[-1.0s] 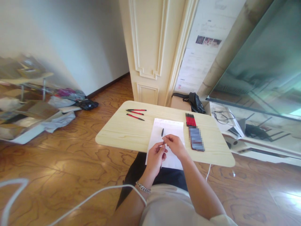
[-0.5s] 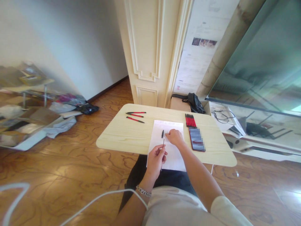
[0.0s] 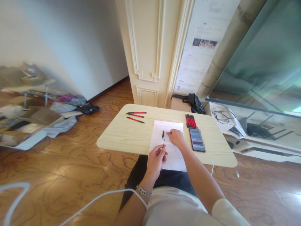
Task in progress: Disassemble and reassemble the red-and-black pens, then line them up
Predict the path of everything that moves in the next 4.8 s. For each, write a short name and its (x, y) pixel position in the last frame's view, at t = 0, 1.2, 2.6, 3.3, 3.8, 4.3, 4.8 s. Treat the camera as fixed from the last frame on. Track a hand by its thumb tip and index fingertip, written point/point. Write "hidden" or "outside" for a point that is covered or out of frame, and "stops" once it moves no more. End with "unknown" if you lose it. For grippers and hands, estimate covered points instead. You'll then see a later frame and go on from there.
red-and-black pen (barrel): (163, 157) (164, 160) (170, 158) (168, 153) (171, 153) (177, 138) (177, 138)
thin pen ink refill: (164, 143) (170, 137) stops
left hand: (166, 148)/(166, 146) (167, 151)/(168, 146) (172, 150)/(169, 149) (170, 148)/(169, 148) (172, 148)/(172, 146) (172, 152)/(173, 150) (171, 156)/(174, 153)
right hand: (167, 133)/(169, 136) (171, 133)/(171, 134) (174, 134)/(174, 134) (175, 139)/(174, 139) (172, 151)/(172, 151) (178, 135)/(178, 136) (179, 135)/(178, 137)

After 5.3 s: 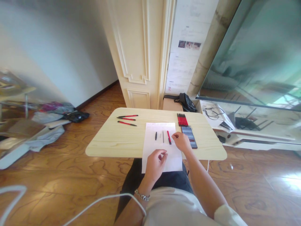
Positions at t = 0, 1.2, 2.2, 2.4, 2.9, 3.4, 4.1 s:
red-and-black pen (barrel): (169, 137) (163, 148) (157, 150) (158, 149) (159, 150) (158, 150) (156, 150)
left hand: (167, 155)/(168, 152) (165, 150)/(164, 143) (160, 149)/(161, 145) (161, 149)/(162, 145) (162, 150)/(163, 146) (161, 151)/(163, 147) (158, 150)/(160, 147)
right hand: (174, 136)/(173, 137) (165, 143)/(163, 143) (167, 135)/(166, 135) (166, 136)/(164, 134) (164, 142)/(162, 141) (165, 135)/(164, 135) (161, 134)/(162, 135)

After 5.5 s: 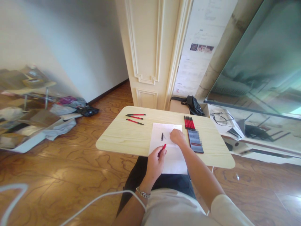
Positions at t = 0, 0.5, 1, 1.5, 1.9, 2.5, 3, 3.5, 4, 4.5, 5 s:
thin pen ink refill: (170, 137) (174, 134) (173, 138) (169, 144) (169, 143) (167, 141) (166, 140) (169, 140) (169, 141) (168, 142) (165, 140)
right hand: (172, 134)/(172, 134) (178, 127)/(176, 126) (177, 130)/(175, 130) (171, 141)/(170, 140) (172, 141)/(171, 141) (169, 138)/(168, 137) (169, 135)/(168, 135) (174, 133)/(173, 132) (173, 135)/(172, 133) (169, 140)/(167, 140) (162, 135)/(165, 136)

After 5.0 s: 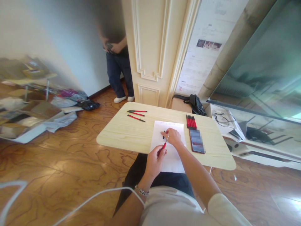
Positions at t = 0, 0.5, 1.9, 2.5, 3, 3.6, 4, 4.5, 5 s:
red-and-black pen (barrel): (162, 149) (164, 149) (167, 149) (169, 153) (170, 151) (171, 152) (170, 154) stops
black pen grip tip: (163, 136) (176, 130) (172, 140) (172, 141) (173, 142) (173, 144) stops
left hand: (165, 150)/(166, 147) (167, 150)/(168, 147) (169, 151)/(170, 149) (172, 153)/(172, 153) stops
right hand: (164, 133)/(166, 134) (178, 126)/(177, 125) (174, 138)/(173, 136) (172, 141)/(171, 139) (174, 141)/(173, 141) (176, 140)/(173, 139) (174, 141)/(172, 141) stops

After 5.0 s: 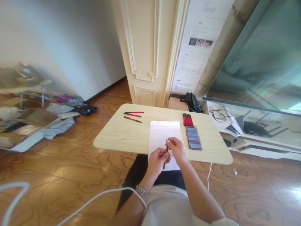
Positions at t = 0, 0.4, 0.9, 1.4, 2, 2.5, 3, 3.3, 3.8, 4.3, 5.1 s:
red-and-black pen (barrel): (166, 153) (166, 153) (162, 148) (164, 144) (184, 141) (185, 140) (187, 139) (187, 134) (182, 125) (179, 127) (178, 127)
left hand: (169, 153)/(168, 153) (170, 153)/(168, 154) (166, 148)/(164, 147) (166, 146)/(166, 142) (166, 149)/(164, 145) (165, 147)/(164, 145) (158, 135)/(159, 132) (161, 137)/(162, 132) (167, 137)/(167, 132) (167, 139)/(167, 133) unknown
right hand: (168, 140)/(167, 142) (168, 140)/(168, 143) (169, 141)/(168, 141) (177, 139)/(174, 140) (193, 130)/(189, 136) (194, 129)/(190, 134) (197, 128)/(191, 132) (193, 123)/(188, 128) (176, 123)/(176, 125) (173, 127)/(173, 128) (173, 128)/(172, 129)

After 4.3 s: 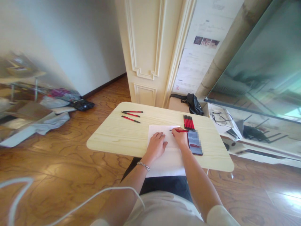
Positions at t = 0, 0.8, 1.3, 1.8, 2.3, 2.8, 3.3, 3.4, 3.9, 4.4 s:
red-and-black pen (barrel): (180, 131) (179, 130) (189, 136) (187, 142) (184, 142) (167, 147) (190, 128) (197, 122) (195, 123) (194, 123)
right hand: (174, 130)/(173, 131) (173, 131)/(173, 132) (184, 130)/(183, 129) (197, 132)/(189, 141) (197, 132)/(192, 132) (175, 152)/(174, 150) (190, 134)/(190, 132) (196, 127)/(196, 126) stops

